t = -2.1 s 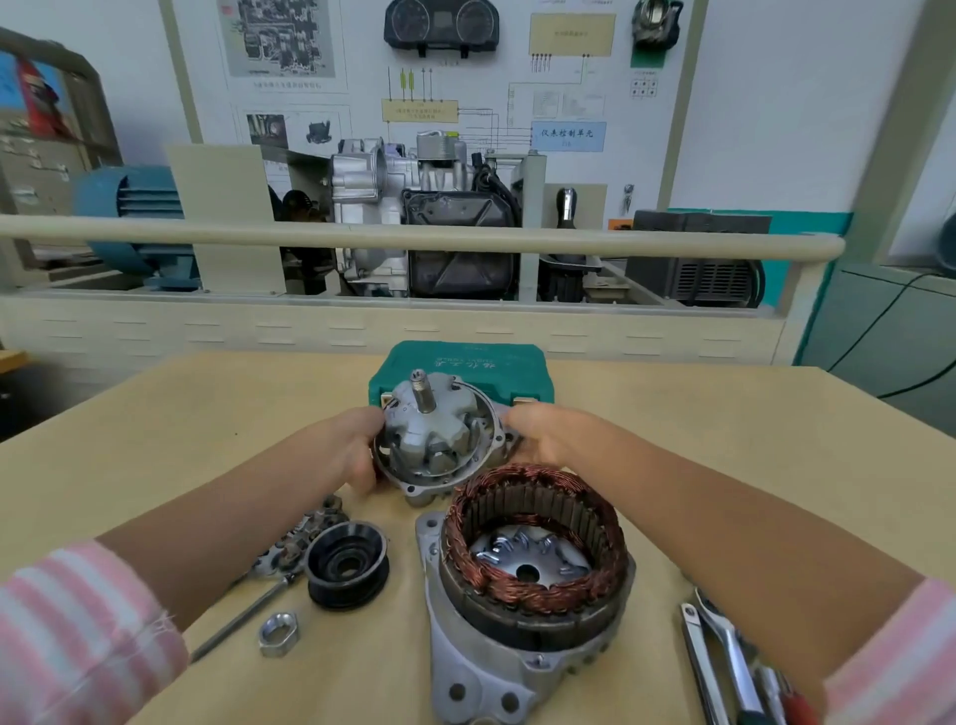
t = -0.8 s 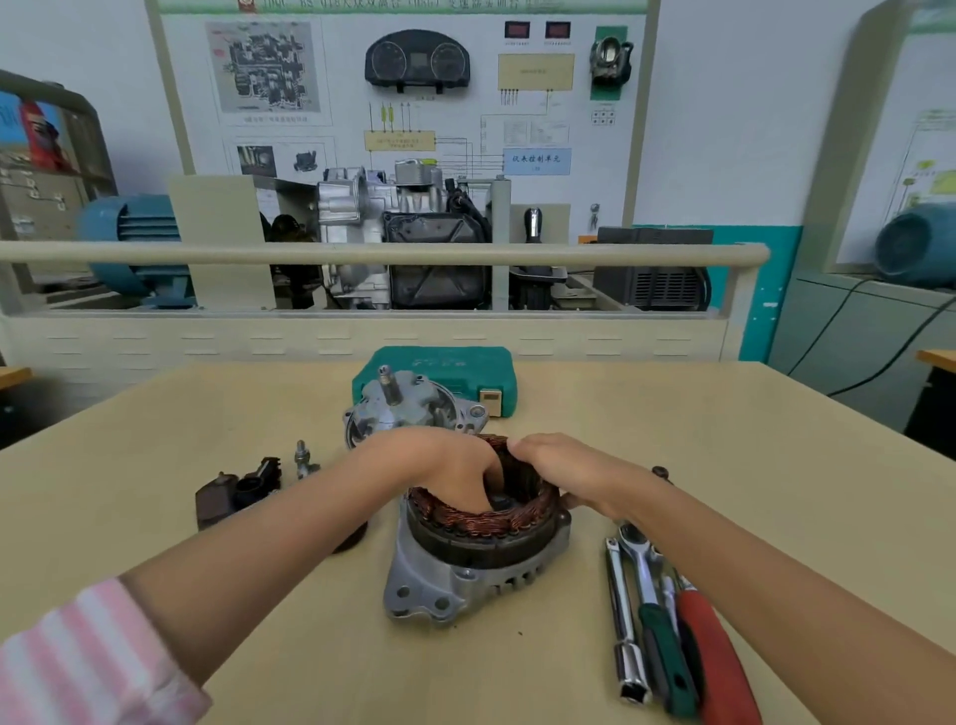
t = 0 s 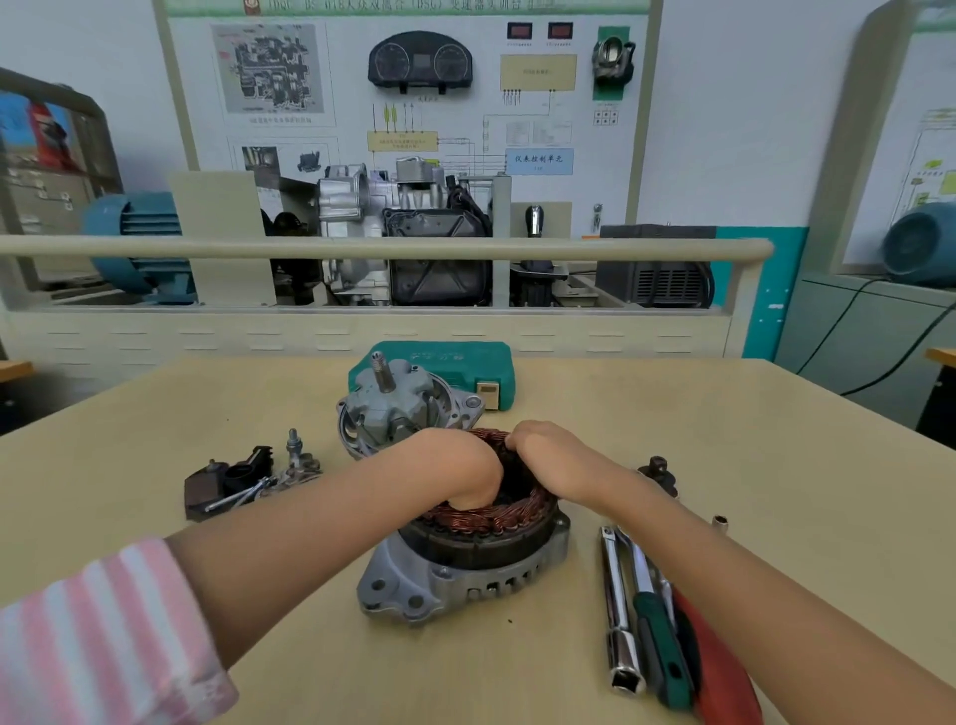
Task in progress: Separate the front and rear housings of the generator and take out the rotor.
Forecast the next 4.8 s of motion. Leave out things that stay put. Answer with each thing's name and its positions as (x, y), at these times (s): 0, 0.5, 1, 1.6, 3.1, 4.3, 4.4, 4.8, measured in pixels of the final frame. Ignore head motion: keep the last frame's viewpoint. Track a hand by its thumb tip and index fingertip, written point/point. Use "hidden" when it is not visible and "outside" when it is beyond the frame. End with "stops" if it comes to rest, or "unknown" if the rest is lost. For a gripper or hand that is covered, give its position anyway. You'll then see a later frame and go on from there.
shiny metal fan plate: hidden hidden (497, 489) (496, 485) (496, 489) hidden hidden (463, 489)
left hand: (459, 500)/(476, 475) (491, 476)/(467, 460) (509, 485)/(460, 478) (509, 484)/(456, 472) (459, 487)/(486, 457) (479, 494)/(474, 477) (472, 491)/(470, 477) (474, 476)/(494, 456)
right hand: (516, 448)/(508, 444) (514, 448)/(507, 445) (504, 476)/(509, 470) (528, 472)/(530, 470) (503, 464)/(510, 462) (469, 501)/(474, 465) (471, 496)/(474, 461) (469, 494)/(477, 483)

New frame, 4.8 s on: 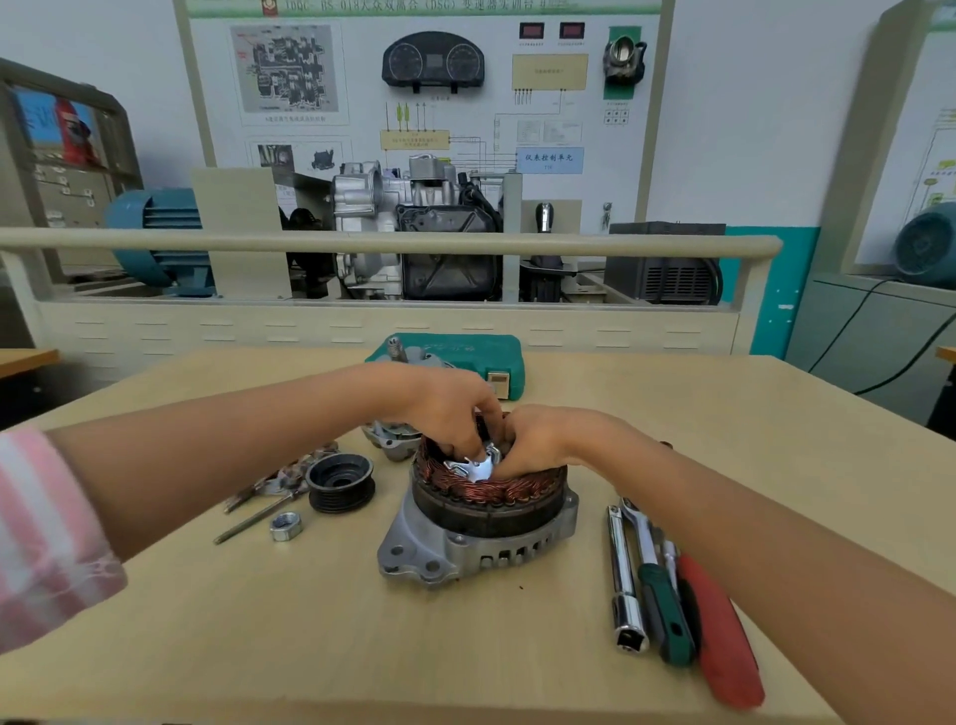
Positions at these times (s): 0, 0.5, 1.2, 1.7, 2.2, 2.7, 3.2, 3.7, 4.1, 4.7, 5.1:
shiny metal fan plate: (475, 466) (486, 467) (499, 467) hidden hidden hidden hidden (501, 465) (502, 465) hidden hidden
left hand: (485, 454)/(505, 437) (474, 464)/(464, 461) (484, 461)/(478, 441) (484, 466)/(474, 461) (482, 469)/(478, 467) (490, 467)/(492, 462) (496, 463)/(492, 457) (499, 462)/(523, 465) (501, 453)/(533, 456) (497, 466)/(531, 477) (509, 465)/(517, 471)
right hand: (480, 472)/(488, 464) (482, 465)/(484, 451) (500, 451)/(511, 465) (489, 459)/(504, 459) (484, 465)/(501, 448) (479, 487)/(497, 445) (480, 482)/(492, 453) (516, 443)/(497, 451) (512, 440)/(499, 457) (518, 436)/(502, 450) (513, 441)/(506, 455)

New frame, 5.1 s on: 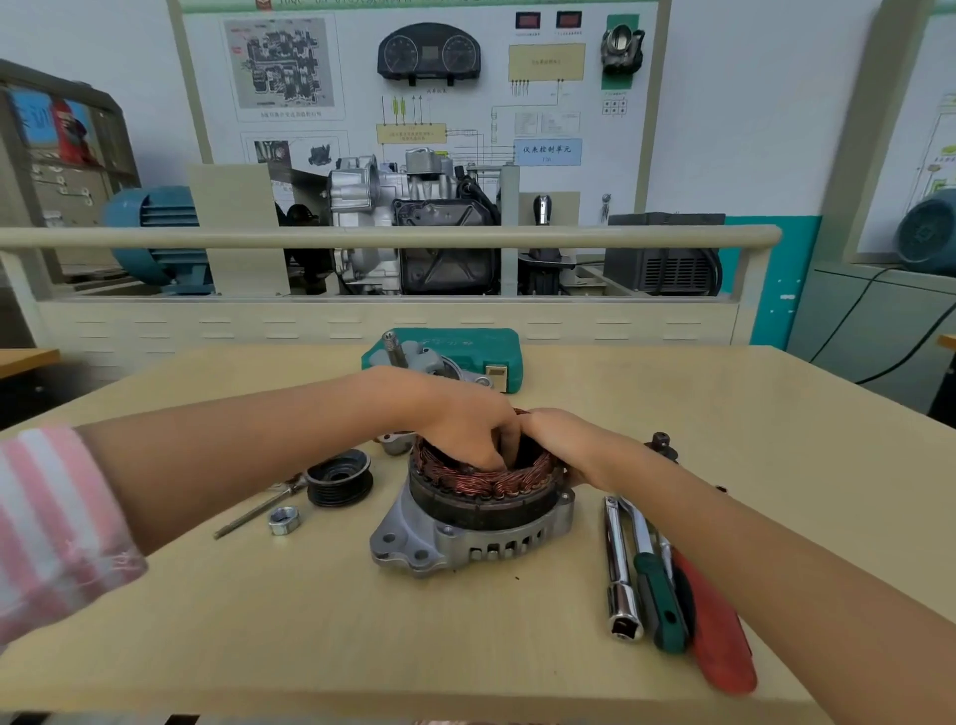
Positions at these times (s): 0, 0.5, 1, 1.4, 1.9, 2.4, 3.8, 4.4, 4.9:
shiny metal fan plate: hidden hidden hidden hidden hidden (464, 463) (505, 437) (484, 417) (534, 365)
left hand: (506, 457)/(514, 464) (484, 484)/(474, 486) (481, 483)/(490, 486) (482, 478)/(479, 485) (485, 477)/(478, 480) (475, 471)/(463, 482) (503, 444)/(511, 435) (497, 383)/(491, 383) (465, 406)/(465, 372)
right hand: (510, 433)/(503, 447) (516, 436)/(509, 448) (512, 432)/(507, 448) (516, 437)/(510, 446) (516, 438)/(510, 449) (514, 436)/(512, 447) (520, 384)/(504, 398) (503, 395)/(494, 385) (564, 355)/(554, 370)

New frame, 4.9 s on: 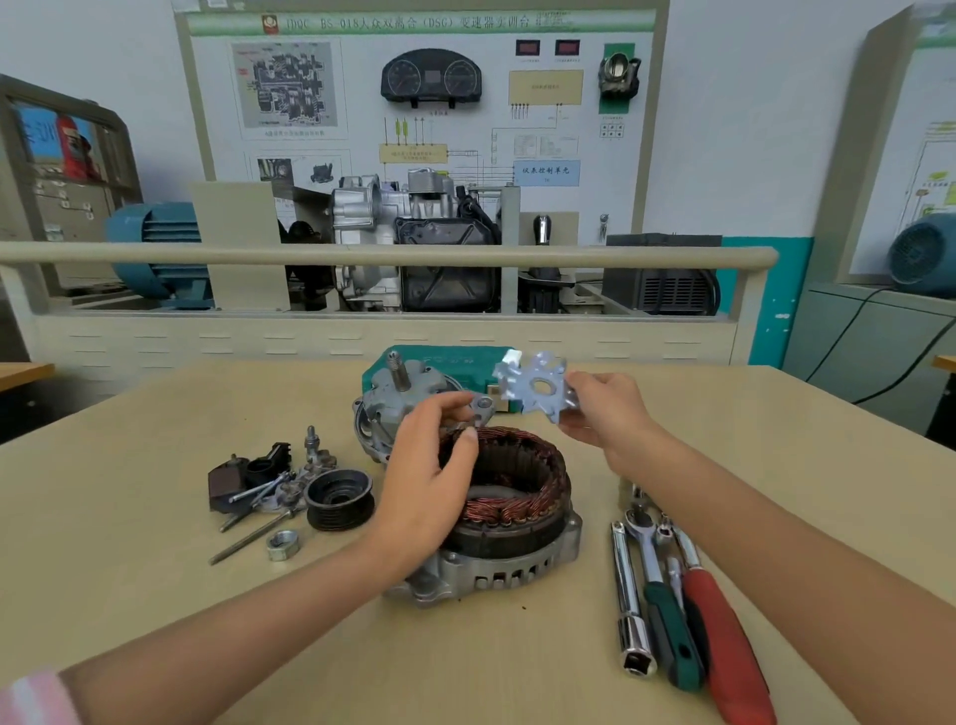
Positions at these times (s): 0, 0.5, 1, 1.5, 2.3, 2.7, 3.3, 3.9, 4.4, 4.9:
shiny metal fan plate: (539, 386) (526, 428) hidden hidden hidden hidden hidden hidden hidden (515, 422)
left hand: (471, 428)/(472, 394) (484, 443)/(497, 486) (530, 538)/(516, 516) (526, 547)/(518, 520) (454, 443)/(470, 458) (431, 438)/(409, 439) (439, 450)/(432, 443) (431, 466)/(445, 474) (497, 548)/(437, 426) (493, 545)/(423, 423)
right hand: (569, 377)/(560, 392) (529, 437)/(535, 448) (540, 410)/(507, 444) (584, 396)/(526, 441) (577, 405)/(531, 439) (592, 421)/(560, 440) (544, 422)/(508, 455) (546, 440)/(507, 457) (529, 471)/(516, 455) (522, 455)/(514, 426)

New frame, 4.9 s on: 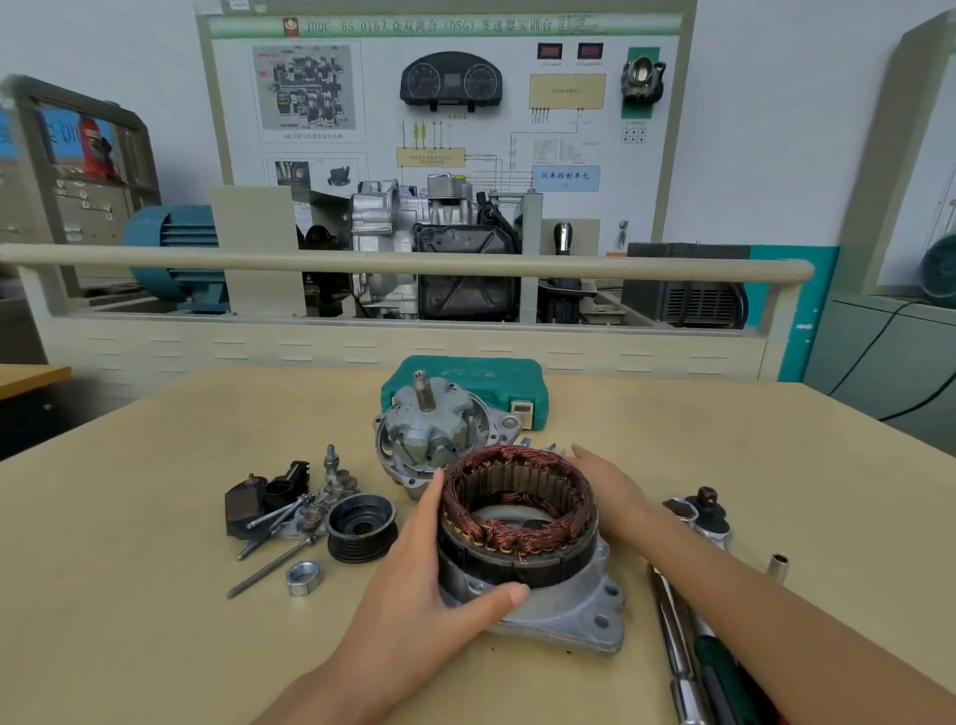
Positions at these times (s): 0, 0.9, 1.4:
left hand: (537, 599)/(460, 459) (536, 607)/(482, 474) (528, 567)/(467, 471)
right hand: (551, 481)/(542, 448) (568, 454)/(540, 473) (592, 461)/(562, 483)

